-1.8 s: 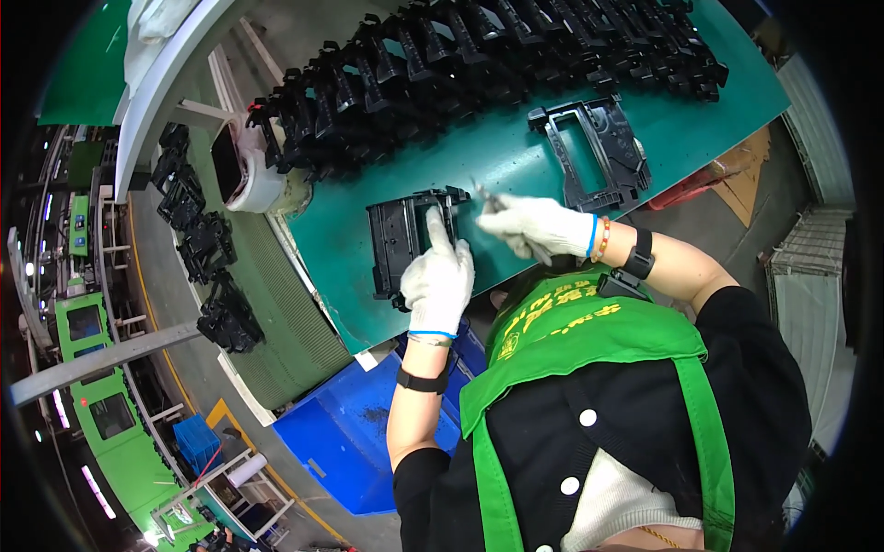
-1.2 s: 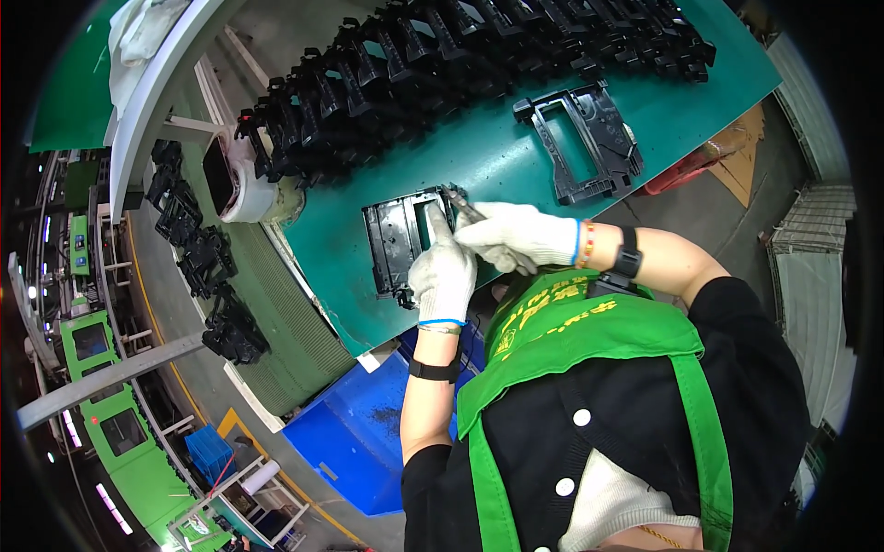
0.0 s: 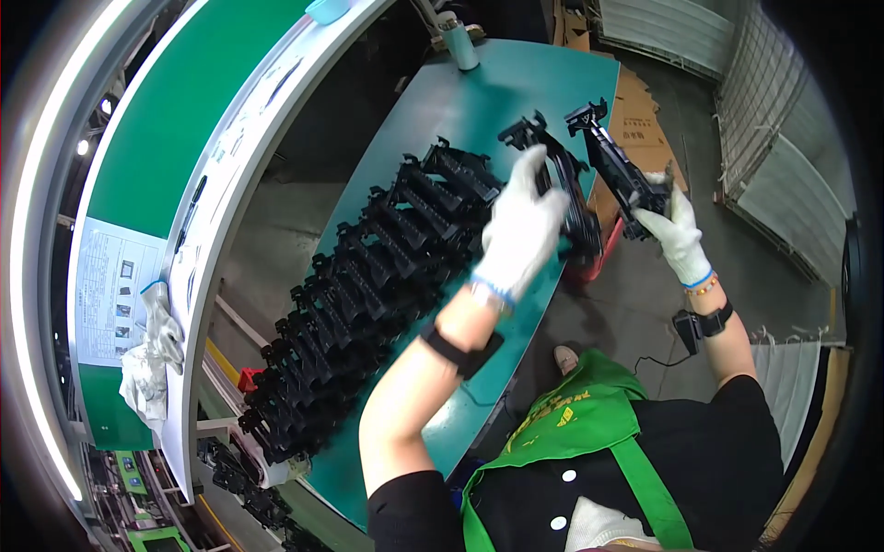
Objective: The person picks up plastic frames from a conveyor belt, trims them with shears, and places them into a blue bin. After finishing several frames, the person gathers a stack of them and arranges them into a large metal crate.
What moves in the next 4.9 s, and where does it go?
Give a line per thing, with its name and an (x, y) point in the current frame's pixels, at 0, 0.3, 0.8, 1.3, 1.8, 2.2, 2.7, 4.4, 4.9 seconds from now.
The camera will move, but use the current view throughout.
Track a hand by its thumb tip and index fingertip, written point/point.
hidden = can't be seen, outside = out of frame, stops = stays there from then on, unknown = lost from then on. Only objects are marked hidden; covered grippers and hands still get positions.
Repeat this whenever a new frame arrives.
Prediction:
metal shears: (666, 179) (591, 151) (554, 156) (533, 285) (445, 473) (438, 487) (429, 495) (481, 372) (490, 407)
black plastic frame: (559, 186) (504, 160) (496, 172) hidden hidden hidden hidden hidden hidden
black plastic frame: (615, 168) (549, 144) (521, 154) hidden hidden hidden hidden hidden hidden
black plastic frame: (302, 550) (302, 550) (302, 550) (302, 550) (302, 550) outside outside (426, 414) (430, 425)
left hand: (557, 197)/(533, 151) (501, 136)/(494, 130) (529, 282)/(519, 243) (399, 491)/(381, 487) outside (335, 546)/(325, 548) (322, 545)/(317, 549) (359, 457)/(334, 460) (404, 439)/(381, 416)
right hand: (638, 213)/(638, 186) (574, 175)/(571, 148) (558, 184)/(544, 154) (524, 305)/(509, 279) (443, 486)/(446, 475) (434, 499)/(441, 489) (418, 504)/(429, 495) (475, 396)/(470, 373) (499, 423)/(488, 411)

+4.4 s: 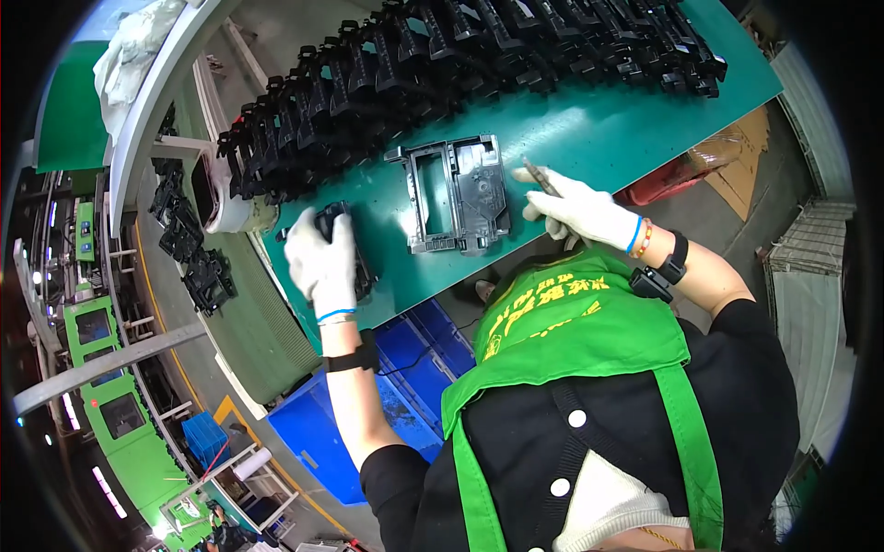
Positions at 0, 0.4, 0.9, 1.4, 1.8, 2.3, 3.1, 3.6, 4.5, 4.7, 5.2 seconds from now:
metal shears: (543, 181) (539, 224) (483, 155) (473, 98) (478, 149) (491, 132) (429, 224) (313, 274) (471, 151) (513, 101) (513, 101)
black plastic frame: (453, 195) (451, 210) (444, 228) (403, 228) (370, 212) (398, 199) (448, 173) (331, 226) (304, 238) stops
black plastic frame: (331, 253) (312, 252) (312, 252) (312, 252) (312, 252) (312, 252) (324, 252) (308, 253) (297, 253) stops
left hand: (340, 217)/(306, 213) (407, 216)/(394, 176) (397, 212)/(421, 169) (378, 237)/(371, 204) (360, 239)/(370, 237) (385, 226)/(394, 224) (326, 251)/(306, 237) (296, 276)/(268, 254) (421, 225)/(410, 176) (507, 161)/(500, 95) (589, 22)/outside
right hand: (528, 199)/(522, 179) (549, 240)/(531, 225) (502, 154)/(474, 140) (489, 126)/(466, 108) (481, 184)/(465, 153) (481, 156)/(475, 129) (495, 219)/(472, 214) (375, 262)/(357, 254) (428, 194)/(424, 164) (506, 146)/(507, 120) (664, 13)/(685, 29)

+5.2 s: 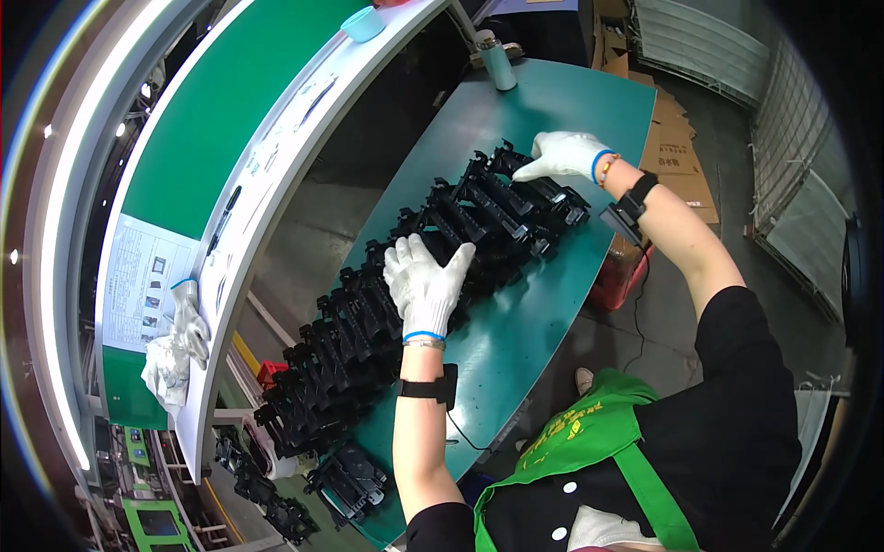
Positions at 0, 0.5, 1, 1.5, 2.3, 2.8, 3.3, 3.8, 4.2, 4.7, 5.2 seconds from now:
stack of black plastic frames: (495, 221) (479, 227) (497, 218) (491, 219) (485, 225) (484, 229) (472, 238) (474, 234) (474, 234) (474, 241) (483, 255)
left hand: (465, 251)/(409, 238) (447, 248)/(399, 256) (474, 241)/(427, 249) (468, 243)/(423, 250) (470, 248)/(430, 256) (459, 250)/(416, 226) (403, 281)/(384, 287) (404, 258)/(401, 264) (400, 251)/(399, 257) (407, 260)/(412, 260) (409, 283)/(418, 282)
right hand: (519, 177)/(549, 162) (497, 191)/(533, 182) (504, 181)/(531, 168) (494, 191)/(519, 173) (494, 190)/(505, 183) (488, 190)/(510, 178) (497, 185)/(518, 173) (506, 184)/(524, 179) (510, 183)/(529, 186) (502, 188)/(507, 190) (511, 186)/(528, 194)

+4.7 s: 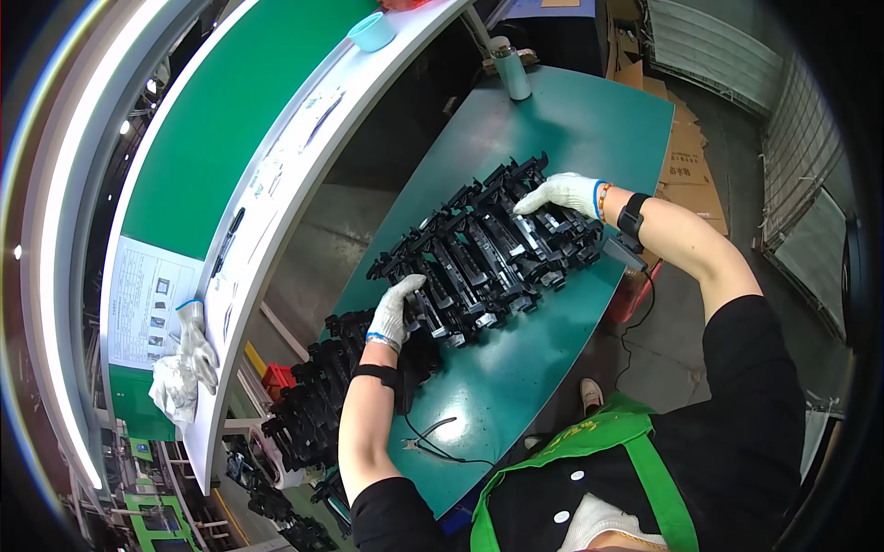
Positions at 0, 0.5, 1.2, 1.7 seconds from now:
stack of black plastic frames: (486, 255) (496, 269) (494, 268) (505, 279)
left hand: (419, 278)/(424, 277) (421, 302)/(430, 300) (428, 310)/(433, 309) (436, 321)/(440, 315)
right hand: (520, 210)/(524, 210) (529, 207)/(544, 214) (518, 213)/(520, 219) (542, 229)/(544, 229)

